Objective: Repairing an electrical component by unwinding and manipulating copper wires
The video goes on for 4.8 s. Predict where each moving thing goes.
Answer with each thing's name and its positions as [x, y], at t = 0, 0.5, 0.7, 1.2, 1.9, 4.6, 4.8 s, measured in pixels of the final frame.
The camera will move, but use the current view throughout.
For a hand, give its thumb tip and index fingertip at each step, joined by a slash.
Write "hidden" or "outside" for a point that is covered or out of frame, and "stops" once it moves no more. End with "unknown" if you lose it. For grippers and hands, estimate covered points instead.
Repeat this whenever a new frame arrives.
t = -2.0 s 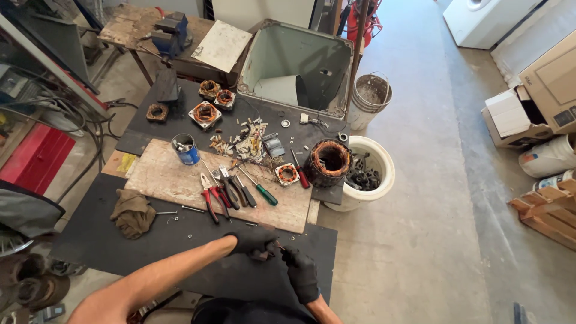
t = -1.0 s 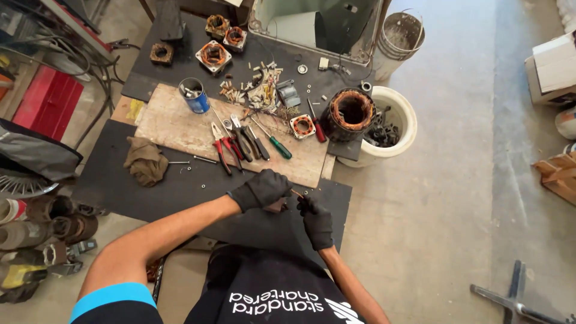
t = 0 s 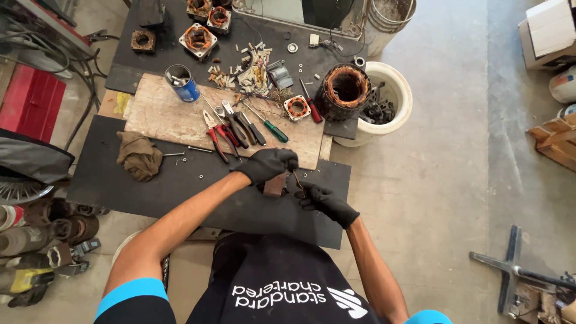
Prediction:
rusty square motor stator with copper windings: [275, 185] [275, 185] [275, 185] [275, 185] [275, 185] [257, 176] [258, 180]
copper wire strand with twisted end: [297, 179] [299, 170] [299, 167] [305, 170] [303, 165] hidden [283, 166]
left hand: [289, 161]/[299, 159] [303, 152]/[307, 154] [299, 153]/[295, 154] [305, 153]/[298, 163] [309, 140]/[301, 160] [244, 170]/[249, 180] [242, 179]/[244, 175]
right hand: [310, 191]/[301, 187] [296, 188]/[294, 187] [295, 181]/[295, 179] [299, 183]/[298, 177] [301, 183]/[304, 177] [255, 184]/[250, 177] [269, 191]/[269, 190]

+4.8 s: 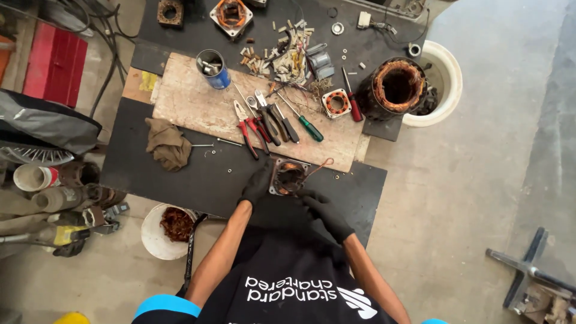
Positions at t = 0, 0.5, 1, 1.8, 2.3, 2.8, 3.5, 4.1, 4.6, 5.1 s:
rusty square motor stator with copper windings: [288, 178] [287, 178] [307, 185] stops
copper wire strand with twisted end: [317, 169] [306, 156] [349, 177] [347, 193] [350, 192] [344, 194] [333, 198] [327, 187] [322, 198] [319, 207]
left hand: [271, 173]/[272, 168] [263, 168]/[267, 165] [293, 176]/[295, 174] [291, 187]/[286, 182] [290, 187]/[286, 180] [289, 189]/[288, 183] [277, 191]/[274, 188] [276, 181]/[274, 182] [297, 177]/[293, 174] [301, 186]/[308, 177]
right hand: [300, 196]/[300, 191] [305, 198]/[299, 185] [320, 193]/[324, 189] [324, 190]/[326, 190] [326, 186]/[328, 186] [327, 192]/[330, 191] [340, 207]/[347, 202] [335, 189]/[335, 183] [317, 181]/[318, 178] [320, 176]/[322, 178]

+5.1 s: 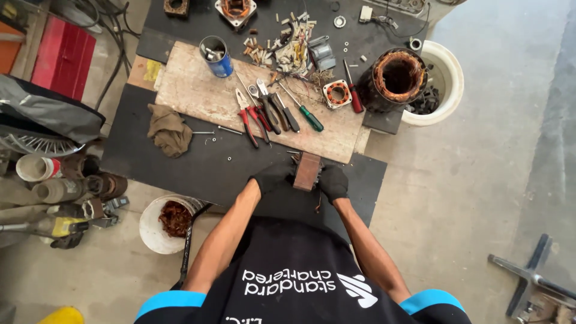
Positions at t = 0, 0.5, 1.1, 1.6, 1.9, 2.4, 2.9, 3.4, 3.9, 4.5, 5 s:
rusty square motor stator with copper windings: [307, 171] [307, 171] [308, 171] [307, 171] [308, 171] [307, 173] [306, 171] [297, 194] [289, 207] stops
copper wire strand with twisted end: [319, 200] [278, 156] [283, 160] [327, 178] [358, 199] [359, 194] [356, 210] [358, 202] [349, 216] [352, 171] [357, 173]
left hand: [301, 176]/[309, 168] [265, 157]/[271, 159] [273, 159]/[278, 155] [295, 164]/[295, 158] [300, 168]/[300, 163] [290, 162]/[286, 164] [293, 168]/[294, 165] [296, 195]/[293, 184] [282, 191]/[286, 187] [275, 187]/[273, 187] [276, 201]/[277, 195]
right hand: [321, 169]/[322, 172] [319, 178]/[322, 173] [310, 177]/[316, 173] [332, 185]/[332, 178] [373, 205]/[375, 207] [330, 186]/[336, 183] [307, 191]/[313, 177] [305, 195]/[309, 192] [288, 218]/[296, 205] [310, 197]/[312, 198] [311, 196]/[313, 194]

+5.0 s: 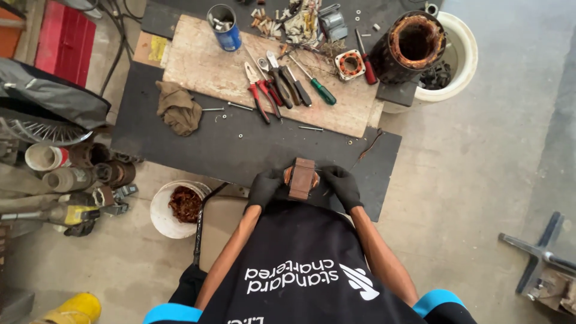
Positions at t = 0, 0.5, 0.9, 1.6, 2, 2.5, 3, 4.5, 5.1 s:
copper wire strand with twisted end: [369, 146] [374, 143] [369, 148] [381, 166] [380, 166] [381, 172] [381, 172] [392, 179] [401, 175]
left hand: [287, 177]/[288, 171] [293, 173]/[294, 169] [288, 171]/[289, 166] [286, 166]/[285, 167] [286, 174]/[287, 168] [283, 166]/[283, 162] [288, 173]/[286, 166] [286, 180]/[292, 173] [291, 171]/[293, 160]
right hand: [323, 170]/[324, 169] [319, 174]/[321, 170] [309, 173]/[312, 169] [318, 170]/[318, 167] [317, 168]/[317, 167] [317, 173]/[318, 168] [314, 167]/[313, 164] [312, 182]/[315, 169] [324, 174]/[324, 169]

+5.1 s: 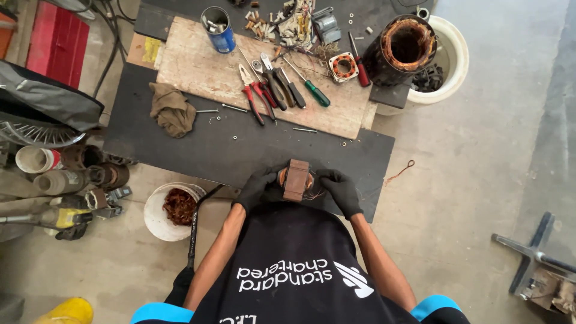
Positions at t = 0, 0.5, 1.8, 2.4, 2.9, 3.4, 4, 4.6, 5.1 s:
rusty square motor stator with copper windings: [295, 180] [297, 181] [296, 180] [297, 181] [295, 180] [295, 181] [297, 181] [297, 180] [231, 170]
copper wire strand with twisted end: [392, 177] [390, 184] [390, 184] [394, 184] [390, 182] [390, 183] [345, 177] [322, 179] [310, 181]
left hand: [284, 175]/[286, 164] [279, 172]/[279, 166] [284, 177]/[283, 168] [283, 166]/[281, 163] [284, 170]/[285, 167] [284, 184]/[289, 174] [286, 186]/[293, 172] [303, 174]/[296, 162] [226, 161]/[225, 159]
right hand: [317, 177]/[317, 172] [312, 173]/[314, 169] [313, 174]/[311, 170] [308, 176]/[309, 171] [308, 178]/[309, 174] [318, 175]/[316, 171] [351, 170]/[351, 162] [327, 173]/[327, 162] [388, 178]/[396, 169]

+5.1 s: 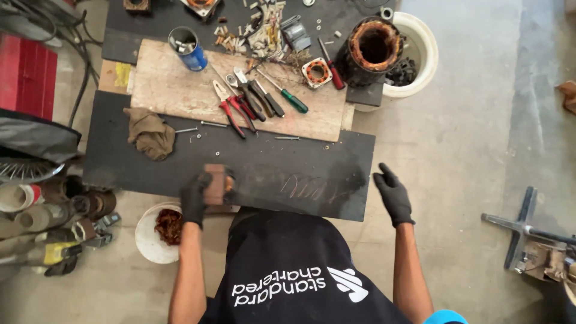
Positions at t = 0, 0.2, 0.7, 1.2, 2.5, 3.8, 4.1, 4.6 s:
rusty square motor stator with copper windings: [216, 184] [203, 184] stops
copper wire strand with twisted end: [297, 186] [285, 187] [298, 191] [332, 203] [304, 187] [282, 161] [271, 169] [268, 182]
left hand: [209, 176]/[209, 175] [194, 173]/[193, 172] [266, 177]/[252, 177] [323, 207]/[311, 201] [296, 182]/[298, 180] [275, 160]/[284, 150] [294, 172]/[295, 163] [254, 154]/[269, 157]
right hand: [372, 175]/[379, 165] [381, 171]/[386, 172] [380, 193]/[379, 181] [369, 182]/[376, 178] [368, 136]/[373, 122] [291, 163]/[295, 147] [276, 191]/[273, 173] [319, 200]/[316, 193]

